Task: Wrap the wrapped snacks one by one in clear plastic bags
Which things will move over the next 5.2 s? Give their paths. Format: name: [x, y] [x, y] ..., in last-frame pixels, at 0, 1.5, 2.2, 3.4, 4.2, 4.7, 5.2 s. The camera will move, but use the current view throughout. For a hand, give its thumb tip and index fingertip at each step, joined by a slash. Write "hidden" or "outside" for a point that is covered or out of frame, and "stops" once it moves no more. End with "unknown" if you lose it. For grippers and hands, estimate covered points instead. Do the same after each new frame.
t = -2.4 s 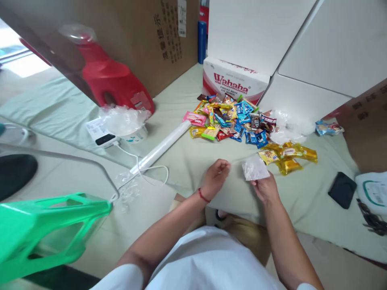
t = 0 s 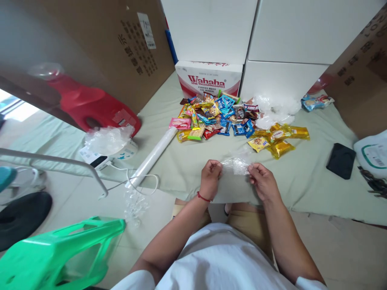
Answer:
clear plastic bag: [236, 165] [217, 175] [223, 177] [226, 171] [225, 168] [216, 172] [214, 163]
left hand: [223, 164]/[220, 167] [206, 159]/[206, 169] [216, 156]/[214, 168] [199, 155]/[199, 166] [206, 156]/[206, 165] [206, 148]/[200, 155] [190, 149]/[190, 159]
right hand: [246, 167]/[247, 170] [232, 176]/[235, 177] [229, 171]/[230, 177] [254, 170]/[257, 174] [222, 157]/[218, 153] [213, 156]/[210, 159] [249, 176]/[240, 176]

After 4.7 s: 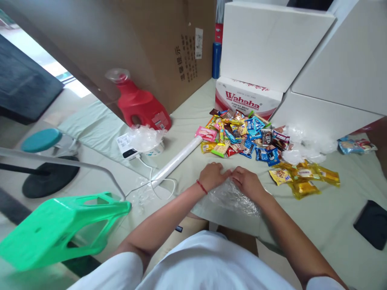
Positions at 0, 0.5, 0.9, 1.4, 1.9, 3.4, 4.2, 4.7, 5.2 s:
clear plastic bag: [233, 196] [236, 183] [240, 196] [247, 198] [247, 196] [239, 188] [253, 194] [257, 194] [246, 189]
left hand: [228, 168]/[221, 173] [212, 165]/[211, 174] [207, 180]/[207, 169] [233, 177]/[227, 187] [226, 173]/[220, 171] [207, 182]/[207, 175] [215, 177]/[221, 180] [246, 186]/[251, 184] [233, 176]/[235, 167]
right hand: [233, 178]/[229, 179] [267, 212]/[258, 209] [269, 219]/[265, 203] [255, 197]/[250, 197] [268, 197]/[269, 205] [260, 169]/[260, 175] [291, 197]/[290, 192] [219, 216]/[217, 203] [234, 244]/[226, 231]

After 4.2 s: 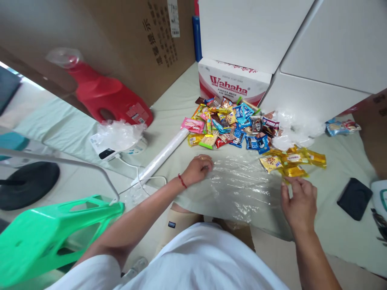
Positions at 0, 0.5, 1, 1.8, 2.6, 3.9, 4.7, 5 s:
clear plastic bag: [241, 187] [246, 185] [234, 181] [226, 191] [226, 191] [226, 191] [226, 191] [217, 190]
blue snack packets: [252, 143] [252, 143] [252, 143] [253, 142] [250, 141] [225, 176] [219, 178] [221, 180]
left hand: [204, 171]/[211, 173] [236, 177]/[241, 174] [223, 168]/[225, 158] [225, 179]/[226, 162] [224, 176]/[225, 163] [215, 171]/[217, 159] [208, 168]/[209, 155] [200, 190]/[209, 180]
right hand: [280, 184]/[279, 178] [210, 208]/[209, 196] [226, 234]/[219, 222] [249, 145]/[257, 142] [251, 148]/[251, 134] [226, 182]/[230, 171] [217, 185]/[218, 171] [229, 211]/[229, 205]

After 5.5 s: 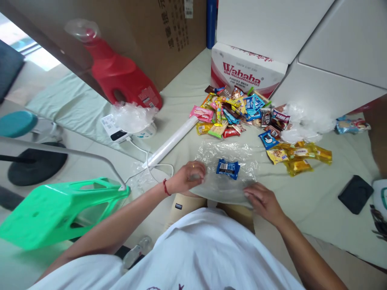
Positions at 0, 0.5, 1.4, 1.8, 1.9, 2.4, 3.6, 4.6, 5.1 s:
clear plastic bag: [226, 174] [232, 170] [234, 175] [233, 173] [233, 173] [234, 172] [230, 162] [224, 164] [226, 166]
blue snack packets: [228, 168] [228, 168] [228, 168] [228, 168] [228, 168] [228, 168] [228, 168] [223, 165] [220, 165]
left hand: [206, 181]/[203, 181] [217, 179]/[218, 169] [220, 191]/[232, 182] [214, 186]/[213, 186] [213, 183]/[211, 186] [221, 189]/[221, 188] [188, 139]/[191, 135] [218, 173]/[228, 169] [201, 157]/[199, 155]
right hand: [248, 194]/[242, 192] [249, 166]/[247, 168] [252, 173]/[249, 174] [254, 175]/[250, 175] [255, 174]/[251, 175] [255, 173]/[252, 173] [255, 154]/[254, 152] [228, 170]/[219, 165] [228, 175]/[218, 175]

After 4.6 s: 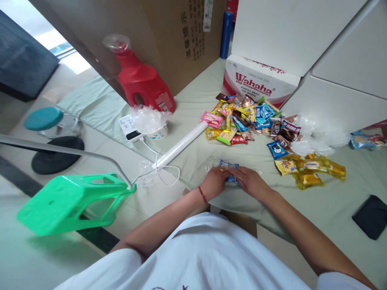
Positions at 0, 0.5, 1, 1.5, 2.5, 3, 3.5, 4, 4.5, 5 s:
clear plastic bag: [232, 172] [233, 173] [242, 175] [246, 177] [278, 199] [311, 181] [341, 164] [369, 148] stops
blue snack packets: [230, 172] [227, 171] [237, 174] [238, 175] [276, 198] [308, 180] [339, 164] [369, 148] stops
clear plastic bag: hidden hidden hidden hidden hidden [299, 147] [299, 147] [302, 151] [250, 178] [233, 175]
left hand: [224, 179]/[234, 176] [209, 162]/[207, 159] [230, 173]/[231, 176] [233, 174]/[239, 174] [258, 207]/[273, 194] [215, 169]/[218, 166] [218, 171]/[221, 169] [228, 173]/[228, 173] [247, 178]/[240, 180] [228, 174]/[224, 172]
right hand: [235, 177]/[226, 172] [234, 182]/[224, 181] [242, 187]/[234, 182] [259, 176]/[263, 170] [286, 195]/[280, 188] unknown

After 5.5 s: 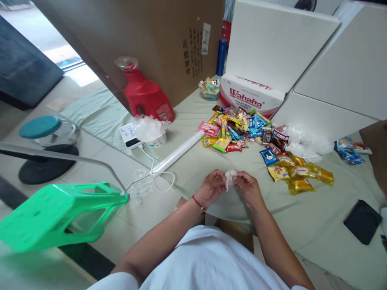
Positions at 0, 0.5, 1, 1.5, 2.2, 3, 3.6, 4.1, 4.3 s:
clear plastic bag: [230, 178] [230, 181] [228, 179] [234, 175] [233, 190] [225, 184] [221, 180] [233, 180] [236, 181]
left hand: [226, 178]/[223, 177] [220, 176]/[218, 176] [218, 174]/[216, 173] [226, 182]/[226, 181] [227, 178]/[223, 178] [212, 174]/[205, 174] [235, 188]/[233, 188] [211, 178]/[209, 179] [201, 172]/[200, 173]
right hand: [232, 176]/[232, 177] [240, 178]/[241, 182] [236, 183]/[239, 174] [241, 179]/[241, 180] [247, 185]/[247, 184] [242, 185]/[242, 185] [241, 188]/[236, 185] [256, 184]/[256, 184] [270, 184]/[270, 185]

